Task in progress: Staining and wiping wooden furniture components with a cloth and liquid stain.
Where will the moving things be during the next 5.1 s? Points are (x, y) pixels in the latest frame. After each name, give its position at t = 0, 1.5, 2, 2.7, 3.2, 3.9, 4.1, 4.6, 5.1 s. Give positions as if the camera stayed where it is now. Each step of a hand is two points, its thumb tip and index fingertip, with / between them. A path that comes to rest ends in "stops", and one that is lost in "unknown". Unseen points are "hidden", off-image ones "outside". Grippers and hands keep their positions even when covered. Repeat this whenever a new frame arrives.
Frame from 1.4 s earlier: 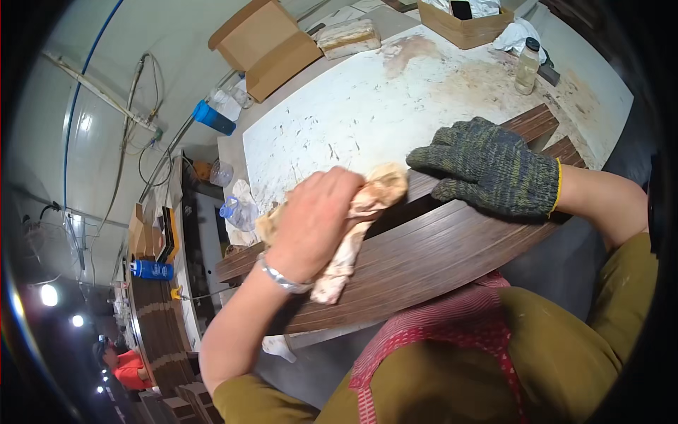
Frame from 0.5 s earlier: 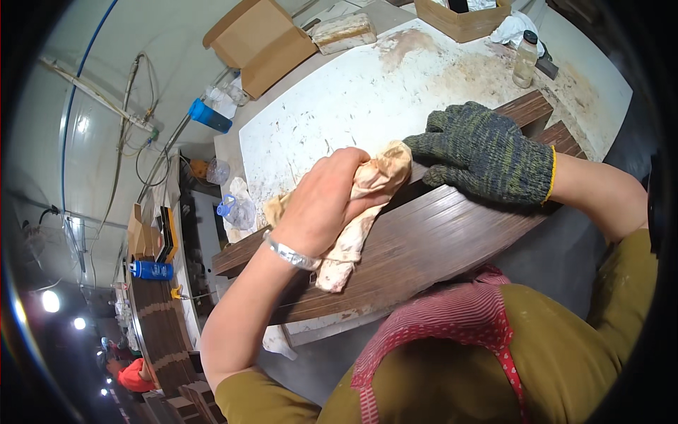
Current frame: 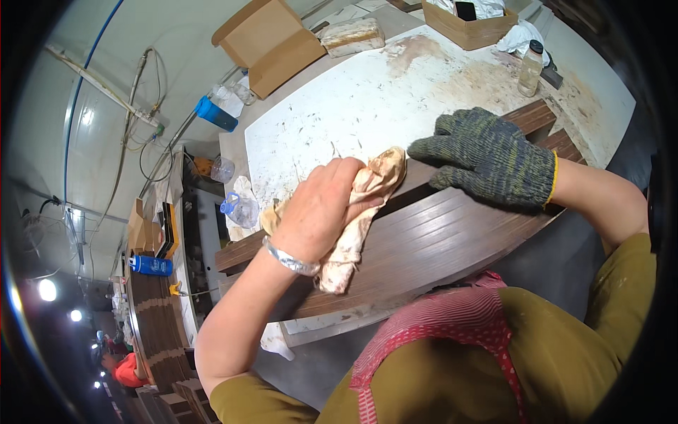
stained cream cloth rag: (362, 207) (346, 212) (437, 178) (370, 205) (354, 205) (278, 237) (299, 235) (344, 214) (327, 216)
left hand: (371, 203)/(355, 172) (364, 215)/(341, 186) (451, 170)/(426, 134) (368, 198)/(355, 179) (358, 199)/(354, 154) (273, 233)/(270, 202) (301, 229)/(289, 207) (345, 209)/(337, 184) (333, 222)/(328, 186)
right hand: (440, 180)/(424, 145) (451, 184)/(441, 148) (441, 165)/(431, 142) (440, 171)/(439, 137) (436, 165)/(436, 134) (442, 181)/(442, 143) stops

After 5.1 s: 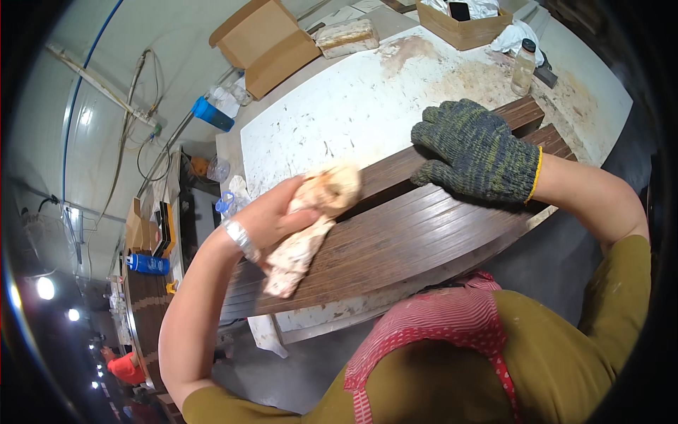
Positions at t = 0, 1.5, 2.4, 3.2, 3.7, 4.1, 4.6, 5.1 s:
stained cream cloth rag: (316, 212) (266, 279) (260, 322) (243, 273) (227, 266) (222, 266) (204, 271) (204, 273)
stack of dark brown wooden boards: (397, 225) (360, 241) (315, 279) (322, 285) (321, 283) (324, 287) (329, 289) (332, 291)
left hand: (321, 218)/(317, 183) (287, 290)/(258, 255) (256, 324)/(239, 315) (236, 282)/(223, 270) (225, 277)/(216, 269) (224, 274)/(214, 263) (201, 273)/(194, 265) (196, 274)/(179, 260)
right hand: (425, 174)/(429, 140) (445, 170)/(440, 129) (370, 264)/(345, 196) (363, 239)/(342, 182) (362, 234)/(342, 181) (359, 237)/(339, 184) stops

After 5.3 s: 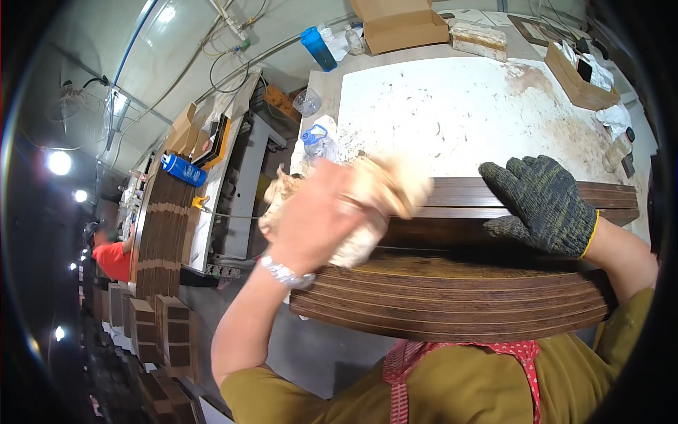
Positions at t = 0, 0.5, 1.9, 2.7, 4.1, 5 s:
stained cream cloth rag: (362, 201) (322, 176) (253, 240) (319, 253) (332, 240) (338, 180)
stack of dark brown wooden boards: (450, 273) (450, 268) (428, 256) (428, 257) (452, 249) (462, 244)
left hand: (360, 209)/(349, 174) (315, 179)/(303, 159) (238, 237)/(233, 230) (307, 272)/(288, 252) (339, 270)/(322, 226) (349, 180)/(340, 175)
right hand: (493, 229)/(496, 174) (493, 228)/(496, 171) (497, 256)/(475, 171) (496, 273)/(478, 196) (491, 247)/(474, 179) (492, 240)/(477, 185)

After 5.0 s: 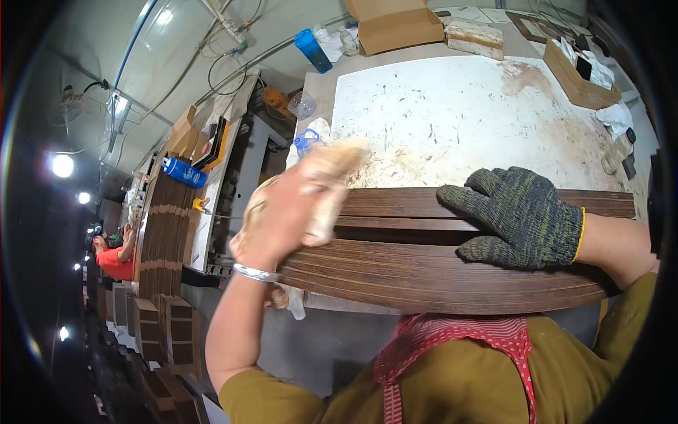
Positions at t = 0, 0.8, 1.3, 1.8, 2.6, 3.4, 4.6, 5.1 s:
stained cream cloth rag: (320, 191) (288, 207) (288, 217) (284, 217) (303, 174) (338, 199) (488, 145) (461, 143)
stack of dark brown wooden boards: (440, 257) (422, 280) (427, 293) (427, 292) (433, 292) (433, 295) (440, 301) (433, 293)
left hand: (329, 192)/(323, 186) (295, 226)/(290, 201) (299, 238)/(288, 207) (298, 233)/(289, 204) (300, 183)/(293, 171) (319, 208)/(326, 188) (469, 148)/(463, 111) (317, 209)/(318, 196)
right hand: (470, 253)/(457, 196) (473, 246)/(460, 229) (462, 233)/(458, 212) (450, 225)/(454, 196) (461, 197)/(461, 181) (463, 196)/(463, 184) (468, 167)/(457, 146) (466, 164)/(455, 138)

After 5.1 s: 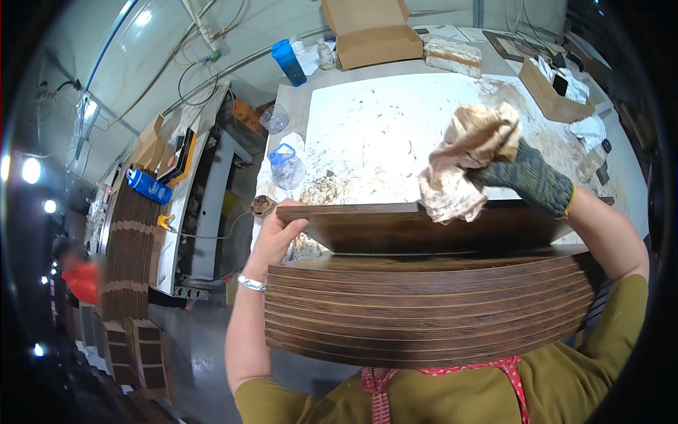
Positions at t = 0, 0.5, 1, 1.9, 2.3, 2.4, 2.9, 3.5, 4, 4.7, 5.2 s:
stained cream cloth rag: (466, 159) (305, 214) (290, 201) (539, 200) (612, 210) (598, 218) (607, 197) (623, 194) hidden (577, 208) (577, 208)
stack of dark brown wooden boards: (424, 307) (418, 308) (413, 303) (471, 303) (504, 288) (500, 282) (491, 250) (464, 239) (462, 241) (442, 264) (443, 289)
left hand: (305, 225)/(305, 211) (299, 217)/(317, 207) (302, 224)/(301, 203) (362, 245)/(359, 201) (433, 302)/(422, 232) (439, 305)/(422, 229) (438, 241)/(417, 195) (393, 223)/(382, 191) (400, 213)/(380, 184) (401, 236)/(376, 205) (391, 235)/(368, 214)
right hand: (472, 179)/(458, 153) (348, 217)/(343, 201) (320, 220)/(325, 206) (546, 209)/(547, 200) (603, 222)/(604, 203) (597, 220)/(594, 204) (602, 202)/(606, 192) (626, 146)/(622, 150) unknown

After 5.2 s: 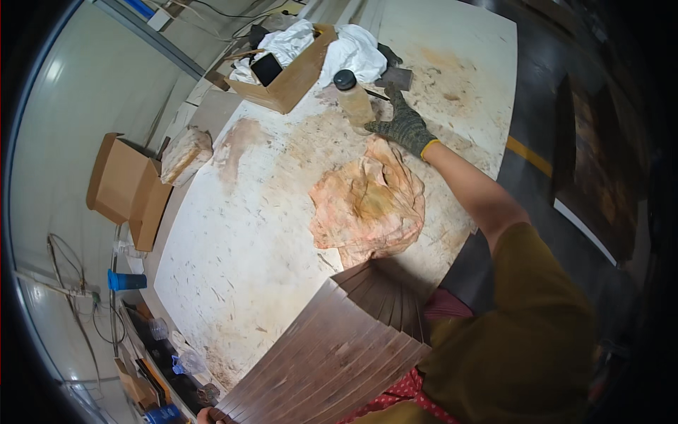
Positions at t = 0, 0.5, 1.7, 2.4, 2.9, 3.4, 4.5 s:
stained cream cloth rag: (368, 204) (368, 204) (368, 204) (368, 204) (368, 204) (368, 204) (494, 236)
stack of dark brown wooden boards: (328, 360) (336, 363) (331, 342) (314, 348) (324, 353) (336, 367) (300, 334)
clear bottle with black cap: (354, 103) (343, 106) (407, 196) (413, 195) (428, 185) (433, 68) hidden
right hand: (366, 127)/(387, 84) (371, 134)/(365, 99) (434, 172)/(403, 151) (433, 194)/(411, 170) (454, 203)/(430, 169) (421, 80)/(433, 62) (519, 123)/(470, 66)

